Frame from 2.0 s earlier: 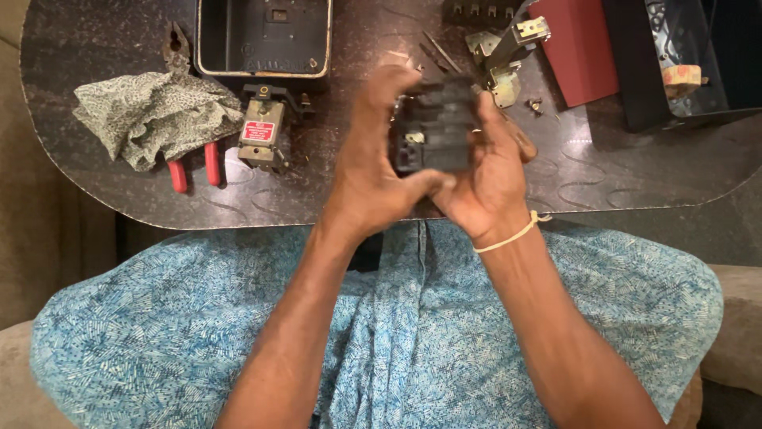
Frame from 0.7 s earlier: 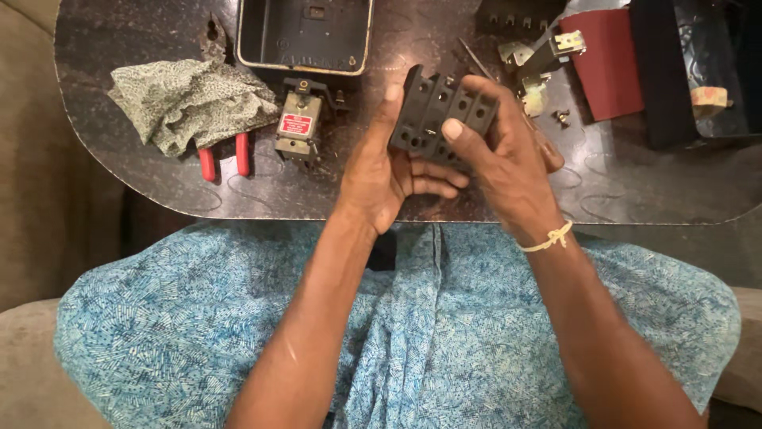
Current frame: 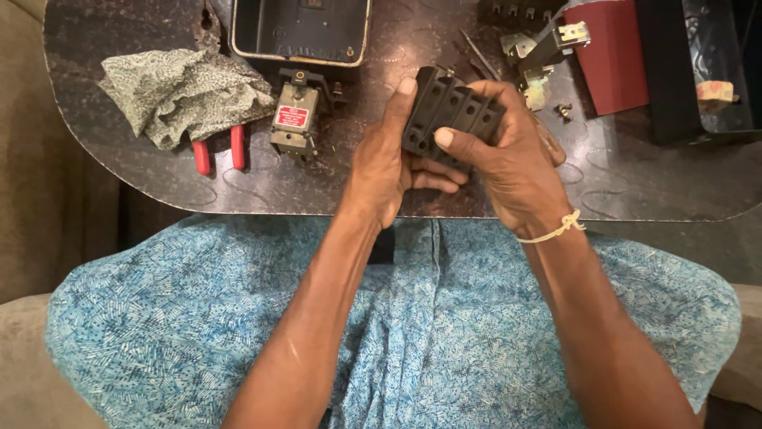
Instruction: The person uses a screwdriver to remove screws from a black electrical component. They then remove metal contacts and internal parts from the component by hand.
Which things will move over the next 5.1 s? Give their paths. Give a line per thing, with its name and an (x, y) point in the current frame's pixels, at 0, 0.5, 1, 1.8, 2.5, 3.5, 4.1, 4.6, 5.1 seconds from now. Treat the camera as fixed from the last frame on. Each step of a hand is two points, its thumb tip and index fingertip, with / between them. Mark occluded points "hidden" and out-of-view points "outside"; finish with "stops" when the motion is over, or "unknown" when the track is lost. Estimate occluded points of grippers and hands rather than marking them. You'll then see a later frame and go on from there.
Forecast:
black plastic terminal block: (451, 118) (470, 109) (458, 107) (458, 111) (453, 93) (454, 97) (454, 100) (458, 109) (467, 124)
left hand: (400, 87)/(451, 116) (414, 106)/(446, 105) (425, 119)/(433, 112) (424, 123)/(436, 116) (439, 121)/(448, 107) (442, 125)/(450, 111) (443, 128)/(451, 116) (437, 130)/(452, 112) (439, 135)/(457, 107)
right hand: (441, 137)/(467, 91) (484, 102)/(489, 86) (485, 101)/(480, 90) (458, 128)/(482, 92) (452, 126)/(465, 118) (462, 124)/(474, 122) (463, 126)/(473, 125) (458, 135)/(487, 108) (455, 150)/(468, 101)

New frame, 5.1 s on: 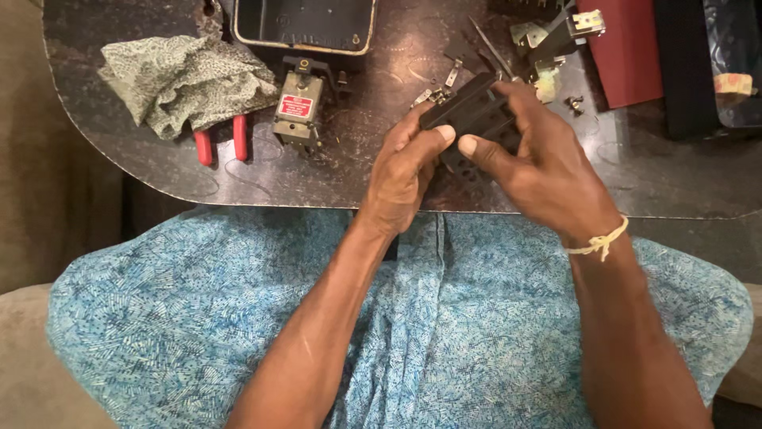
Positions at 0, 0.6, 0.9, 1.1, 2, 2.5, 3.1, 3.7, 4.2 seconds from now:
black plastic terminal block: (472, 122) (469, 129) (468, 135) (469, 135) (436, 128) (408, 160) (399, 148) (396, 169) (430, 143)
small L-shaped metal contact: hidden hidden hidden hidden hidden (422, 145) hidden hidden (508, 138)
left hand: (443, 132)/(462, 104) (432, 115)/(457, 113) (432, 117)/(454, 114) (428, 117)/(454, 116) (398, 102)/(442, 85) (365, 122)/(437, 103) (372, 130)/(426, 118) (372, 125)/(418, 118) (405, 81)/(400, 120)
right hand: (460, 148)/(473, 98) (463, 131)/(474, 94) (454, 139)/(462, 109) (453, 139)/(463, 108) (434, 157)/(450, 119) (450, 150)/(448, 137) (415, 160)/(430, 130) (417, 169)/(424, 153) (533, 135)/(575, 108)

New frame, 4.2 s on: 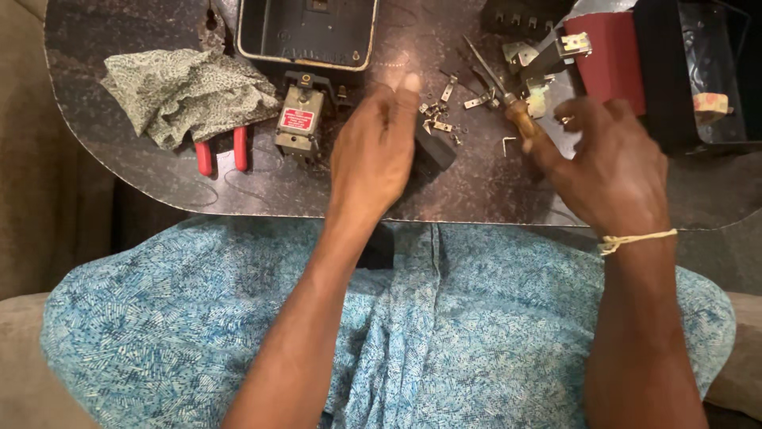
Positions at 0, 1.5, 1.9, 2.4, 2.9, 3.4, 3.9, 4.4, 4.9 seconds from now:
black plastic terminal block: (429, 150) (437, 171) (437, 171) (437, 171) (437, 171) (437, 171) (437, 171) (437, 171) (385, 116)
amber-handled screwdriver: (516, 107) (613, 85) (563, 95) (567, 121) (581, 139) (548, 145) (567, 161) (637, 110) hidden
left hand: (407, 89)/(399, 126) (426, 225)/(441, 133) (426, 220)/(447, 155) (427, 215)/(443, 153) (418, 216)/(436, 136) (426, 216)/(437, 136) (421, 216)/(439, 136) (429, 218)/(435, 130) (373, 135)/(376, 84)
right hand: (529, 144)/(568, 119) (746, 81)/(599, 101) (757, 78)/(560, 116) (744, 108)/(569, 143) outside/(574, 137) (707, 130)/(542, 170) (742, 139)/(579, 172) outside/(649, 119) (447, 170)/(472, 158)

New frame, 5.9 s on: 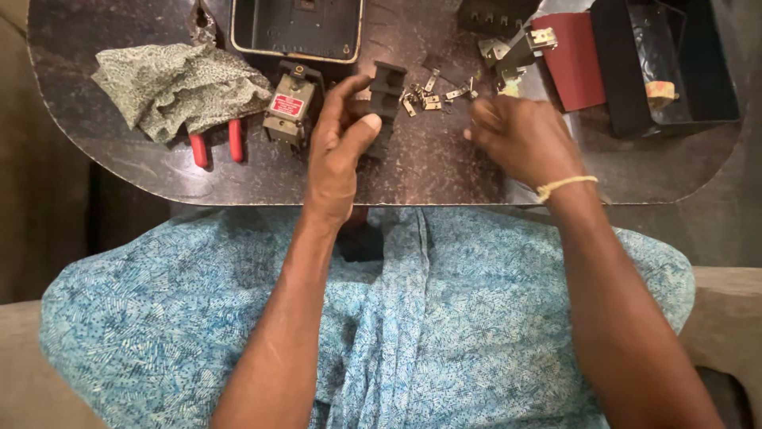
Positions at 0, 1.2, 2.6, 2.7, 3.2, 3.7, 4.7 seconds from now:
black plastic terminal block: (381, 105) (450, 140) stops
amber-handled screwdriver: hidden (590, 91) (571, 86) (571, 84) (521, 76) (482, 95) (466, 120)
metal coil assembly with red label: (292, 104) (292, 104) (308, 103) (313, 107) (343, 113) stops
left hand: (375, 124)/(367, 77) (422, 204)/(419, 110) (321, 128)/(297, 99) (319, 131)/(302, 94) (344, 137)/(335, 89) (335, 134)/(327, 78) (326, 134)/(335, 72)
right hand: (470, 134)/(498, 144) (529, 88)/(543, 86) (661, 64)/(622, 76) (657, 64)/(618, 79) (594, 59)/(578, 71) (532, 119)/(499, 82) (510, 130)/(495, 102)

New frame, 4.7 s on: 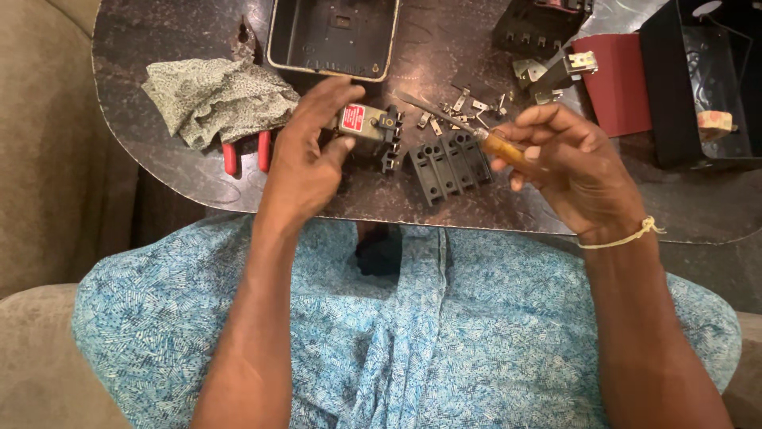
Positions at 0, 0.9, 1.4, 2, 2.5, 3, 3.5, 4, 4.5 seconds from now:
amber-handled screwdriver: (491, 142) (522, 109) (522, 110) (525, 125) (515, 107) stops
metal coil assembly with red label: (367, 125) (360, 116) (357, 118) (355, 118) (426, 137) (427, 146) (419, 142) (419, 129) (434, 137)
left hand: (349, 149)/(361, 90) (379, 148)/(358, 135) (389, 153)/(365, 150) (370, 148)/(372, 147) (413, 156)/(434, 144) (401, 135)/(434, 146) (408, 160)/(411, 150) (409, 162)/(417, 137) (420, 161)/(435, 158)
right hand: (536, 155)/(522, 125) (536, 127)/(540, 106) (530, 140)/(523, 111) (516, 134)/(521, 124) (475, 169)/(475, 134) (451, 192)/(461, 136) (445, 197)/(453, 151) (452, 182)/(472, 132) (478, 172)/(467, 173)

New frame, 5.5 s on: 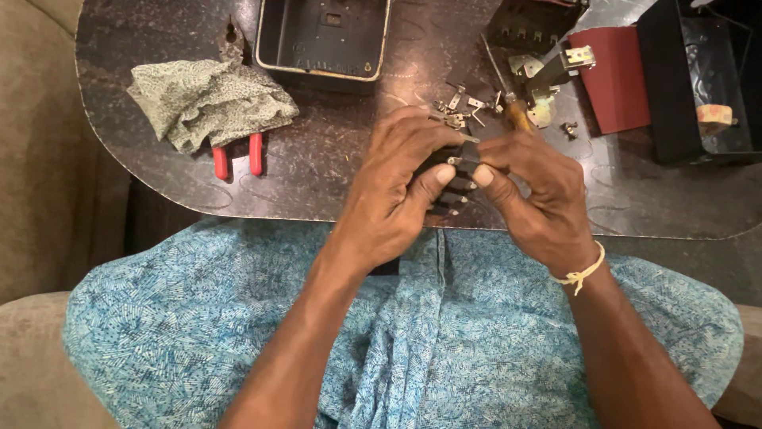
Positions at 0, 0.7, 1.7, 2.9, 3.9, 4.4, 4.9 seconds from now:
metal coil assembly with red label: (452, 169) (463, 171) (467, 170) (473, 163) (470, 167) (469, 174) (462, 167)
left hand: (455, 172)/(461, 142) (455, 168)/(473, 140) (456, 160)/(477, 146) (457, 163)/(484, 151) (452, 168)/(478, 148) (458, 163)/(468, 137) (464, 155)/(457, 150)
right hand: (475, 174)/(479, 163) (481, 159)/(494, 158) (484, 157)/(493, 160) (487, 153)/(496, 158) (479, 162)/(491, 156) (478, 165)/(476, 122) (471, 167)/(473, 123)

